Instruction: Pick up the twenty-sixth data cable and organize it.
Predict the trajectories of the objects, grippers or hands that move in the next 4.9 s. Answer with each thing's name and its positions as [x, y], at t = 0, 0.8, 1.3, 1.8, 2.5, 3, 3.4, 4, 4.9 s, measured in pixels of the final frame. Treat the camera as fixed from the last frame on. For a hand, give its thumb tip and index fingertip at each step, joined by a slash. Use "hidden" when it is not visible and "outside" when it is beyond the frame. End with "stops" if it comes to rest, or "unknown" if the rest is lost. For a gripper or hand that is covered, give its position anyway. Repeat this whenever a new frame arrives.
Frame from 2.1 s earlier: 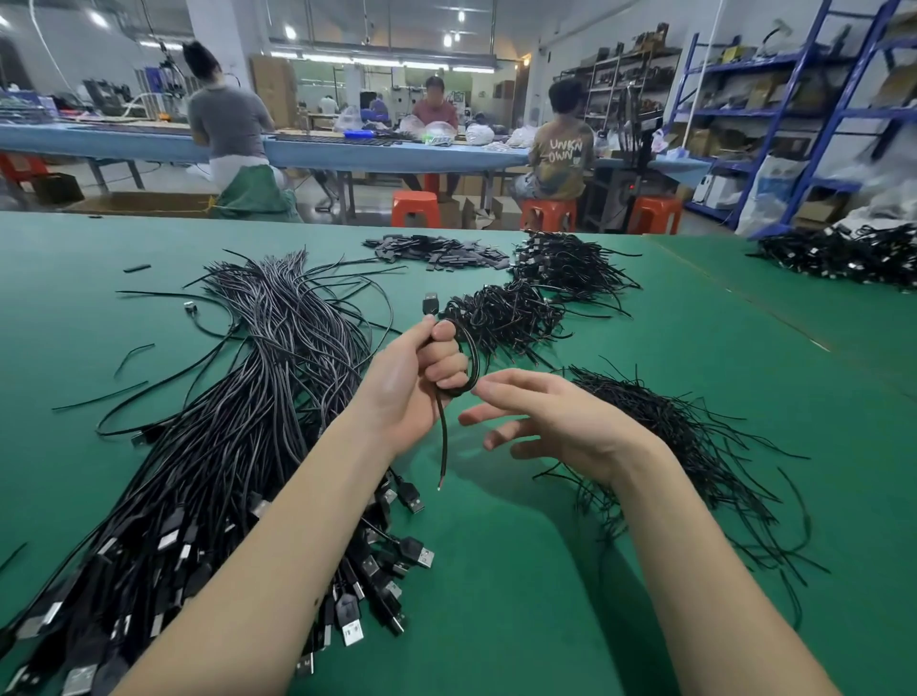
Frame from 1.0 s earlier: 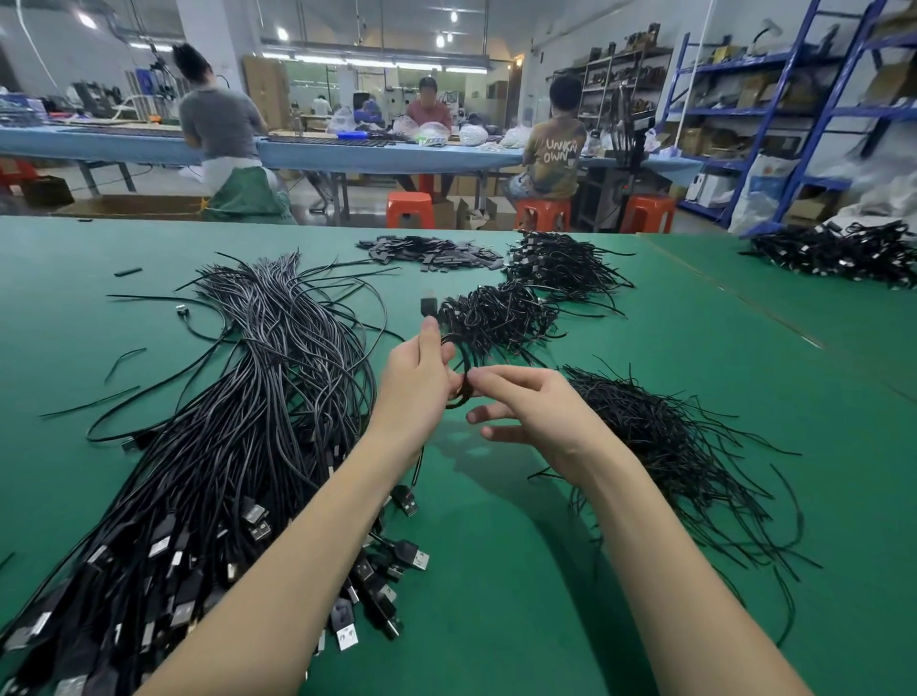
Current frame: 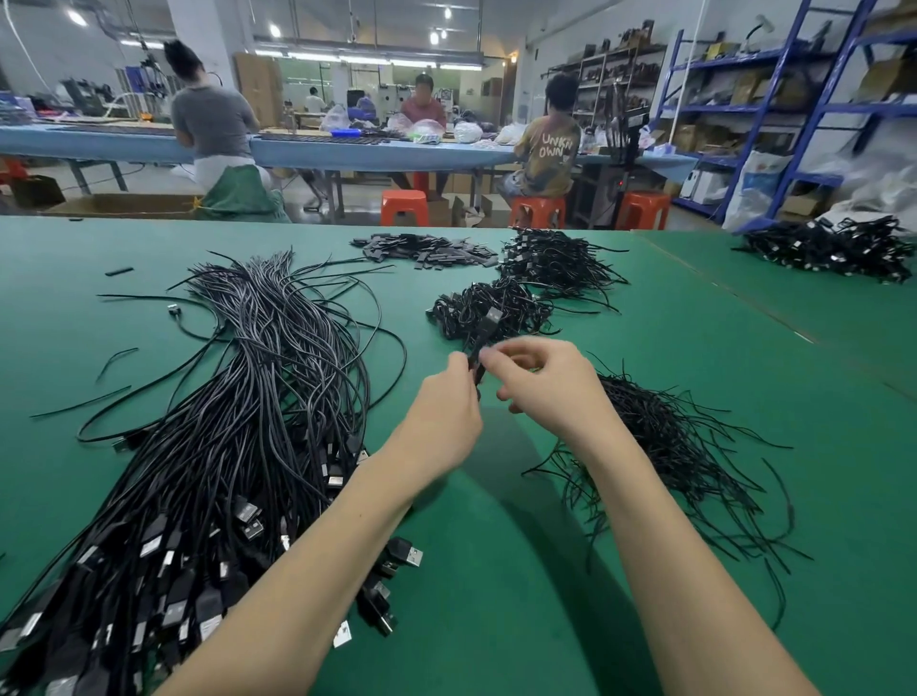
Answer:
black USB cable: [477, 367] [460, 386] [473, 384] [476, 392] [475, 391] [477, 398] [475, 386] [488, 381] [464, 402]
left hand: [470, 374]/[470, 381] [456, 379]/[453, 378] [470, 378]/[470, 381] [480, 386]/[478, 388] [468, 378]/[473, 391] [469, 381]/[472, 396] [463, 372]/[469, 390] [482, 368]/[486, 383] [484, 390]/[484, 387]
right hand: [483, 348]/[482, 358] [555, 452]/[535, 449] [486, 376]/[489, 371] [492, 378]/[476, 373] [492, 386]/[480, 379] [489, 394]/[473, 388] [487, 398]/[495, 387] [497, 378]/[503, 363] [490, 390]/[500, 377]

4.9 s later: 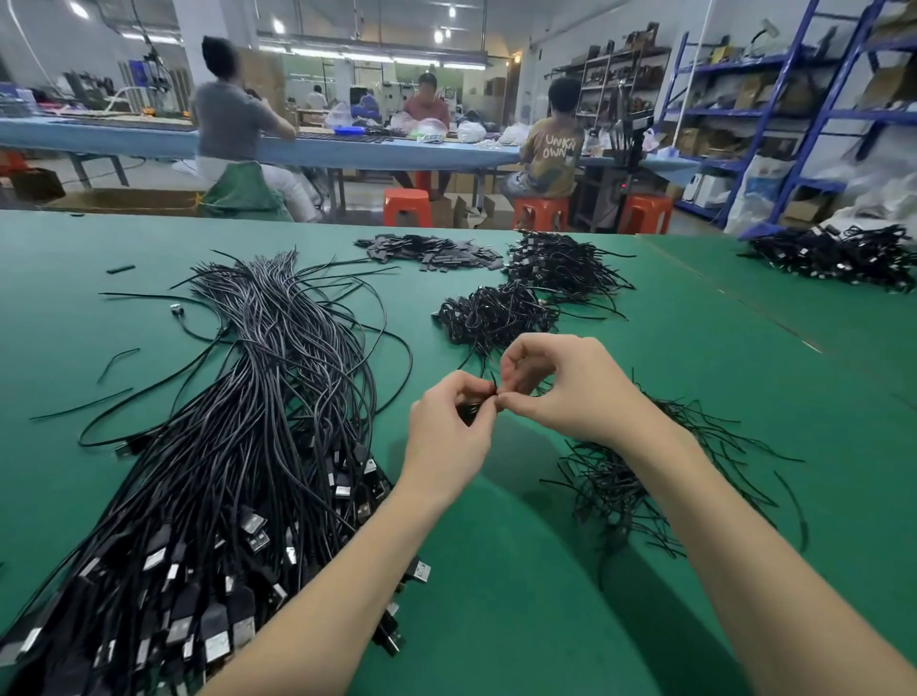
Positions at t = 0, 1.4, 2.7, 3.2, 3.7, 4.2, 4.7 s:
black USB cable: [473, 410] [466, 367] [463, 375] [462, 375] [468, 378] [466, 374] [481, 363]
black twist tie: [494, 390] [481, 365] [476, 372] [472, 376] [477, 377] [477, 373] [487, 374]
left hand: [493, 399]/[495, 396] [474, 366]/[473, 345] [473, 371]/[467, 353] [472, 376]/[466, 357] [473, 380]/[465, 360] [473, 378]/[463, 359] [486, 370]/[473, 356]
right hand: [501, 400]/[511, 387] [503, 372]/[499, 350] [478, 380]/[488, 366] [474, 387]/[476, 382] [485, 376]/[488, 394] [483, 374]/[492, 372] [487, 380]/[480, 385]

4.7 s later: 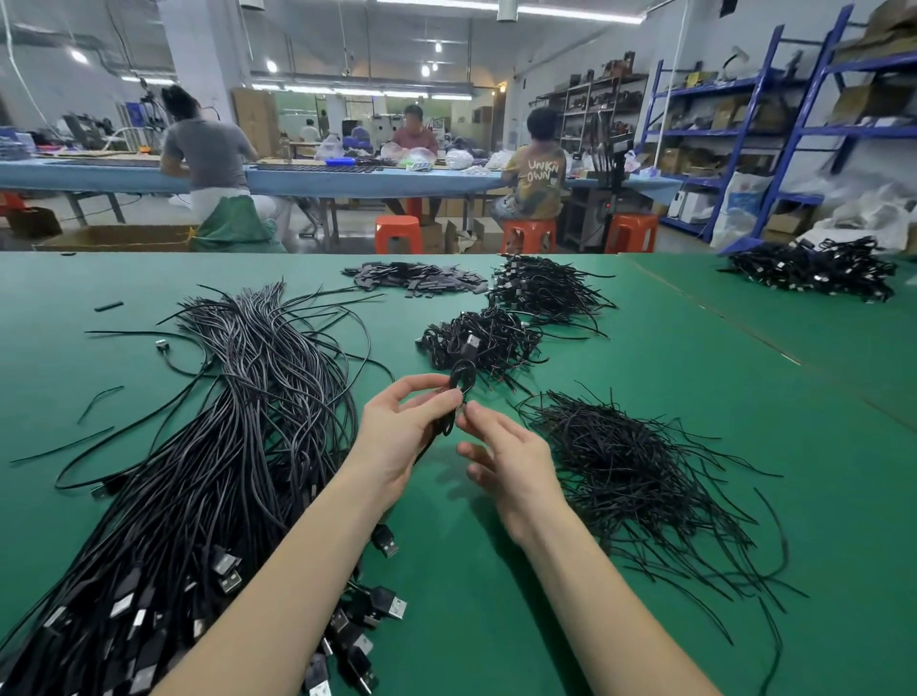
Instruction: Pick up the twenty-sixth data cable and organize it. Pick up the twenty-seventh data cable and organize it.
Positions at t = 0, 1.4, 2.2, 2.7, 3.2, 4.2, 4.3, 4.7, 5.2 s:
black USB cable: hidden hidden [416, 474] [485, 389] [495, 461] [504, 411] [475, 392] [440, 407] [480, 412]
left hand: [462, 397]/[449, 383] [438, 381]/[449, 394] [438, 396]/[452, 436] [499, 353]/[497, 399] [398, 334]/[399, 335] [463, 352]/[511, 380] [426, 337]/[485, 345] [409, 330]/[442, 321] [468, 378]/[503, 395]
right hand: [464, 407]/[457, 412] [409, 475]/[421, 491] [433, 486]/[431, 481] [522, 364]/[466, 401] [501, 478]/[489, 507] [480, 397]/[475, 385] [464, 450]/[464, 446] [485, 462]/[486, 506] [473, 394]/[455, 381]

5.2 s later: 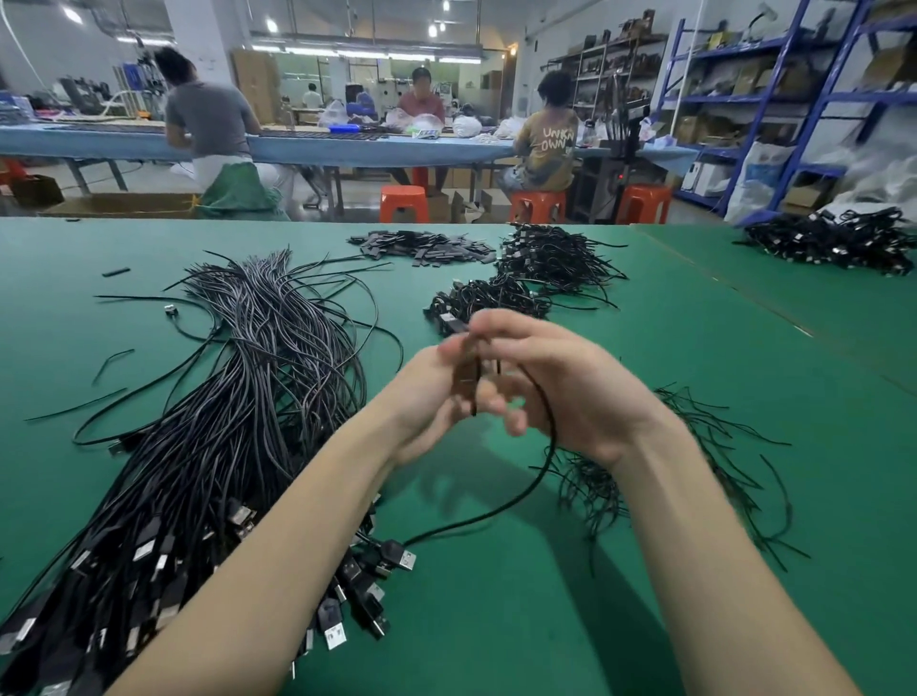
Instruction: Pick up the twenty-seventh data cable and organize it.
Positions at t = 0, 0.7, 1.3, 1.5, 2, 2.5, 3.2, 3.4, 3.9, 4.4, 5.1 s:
black USB cable: [490, 373] [439, 356] [480, 398] [475, 387] [446, 363] [478, 372] [493, 367] [502, 375] [461, 373] [476, 374] [470, 372]
left hand: [478, 341]/[512, 359] [412, 310]/[459, 322] [487, 359]/[511, 405] [481, 349]/[508, 386] [430, 314]/[457, 326] [479, 345]/[481, 349] [483, 370]/[493, 368] [504, 371]/[503, 371] [454, 369]/[457, 374] [468, 370]/[474, 378] [460, 354]/[465, 377]
right hand: [484, 354]/[466, 342] [509, 451]/[490, 430] [520, 368]/[513, 360] [514, 342]/[490, 332] [463, 404]/[448, 410] [494, 352]/[495, 348] [481, 334]/[485, 338] [505, 347]/[506, 360] [551, 482]/[562, 463] [479, 368]/[485, 368] [481, 372]/[488, 372]

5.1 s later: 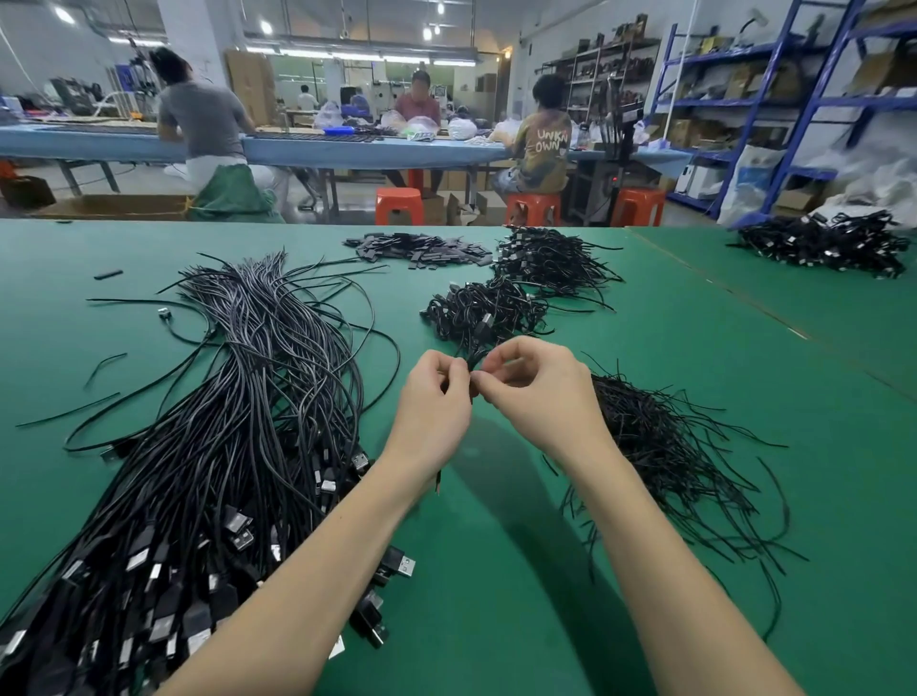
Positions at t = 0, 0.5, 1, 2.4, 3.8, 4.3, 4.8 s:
black USB cable: [468, 376] [475, 379] [483, 399] [461, 374] [457, 355] stops
black twist tie: [471, 376] [486, 384] [491, 389] [471, 359] [466, 352] [465, 355] [467, 360]
left hand: [458, 358]/[463, 381] [476, 365]/[469, 380] [488, 392]/[484, 404] [472, 364]/[478, 368] [463, 347]/[460, 330] [461, 344]/[458, 327] [458, 352]/[453, 334]
right hand: [479, 376]/[486, 376] [492, 401]/[488, 377] [490, 379]/[493, 345] [477, 360]/[475, 358] [469, 354]/[481, 337] [464, 362]/[460, 363] [477, 351]/[470, 363]

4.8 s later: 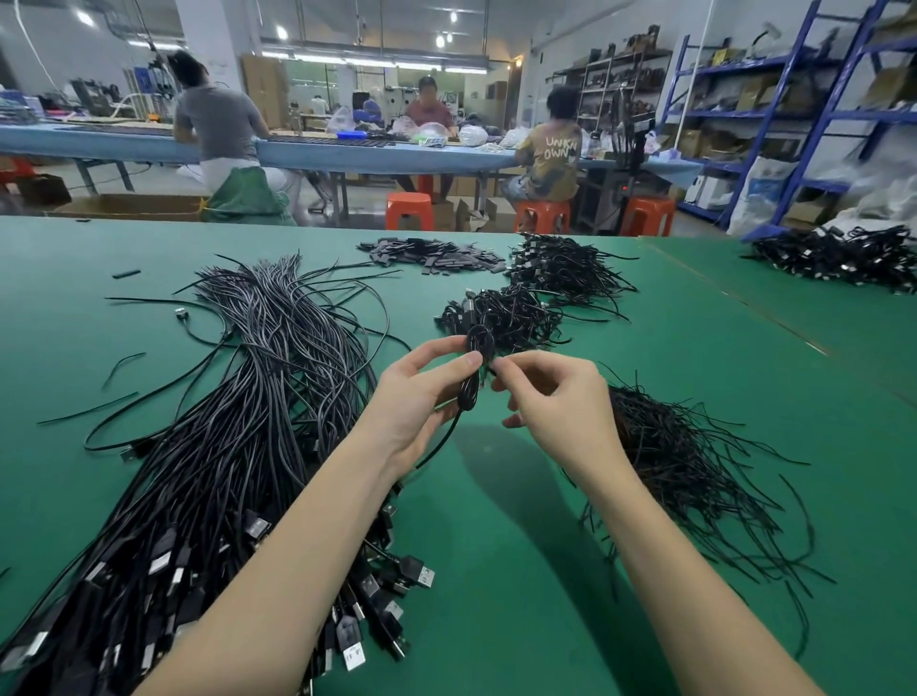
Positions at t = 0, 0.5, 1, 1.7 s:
black USB cable: [474, 366] [470, 373] [478, 373] [499, 301]
left hand: [480, 361]/[475, 342] [477, 362]/[471, 350] [485, 370]/[481, 350] [503, 294]/[496, 284]
right hand: [499, 360]/[491, 372] [490, 376]/[495, 371] [486, 382]/[490, 392] [509, 389]/[496, 401]

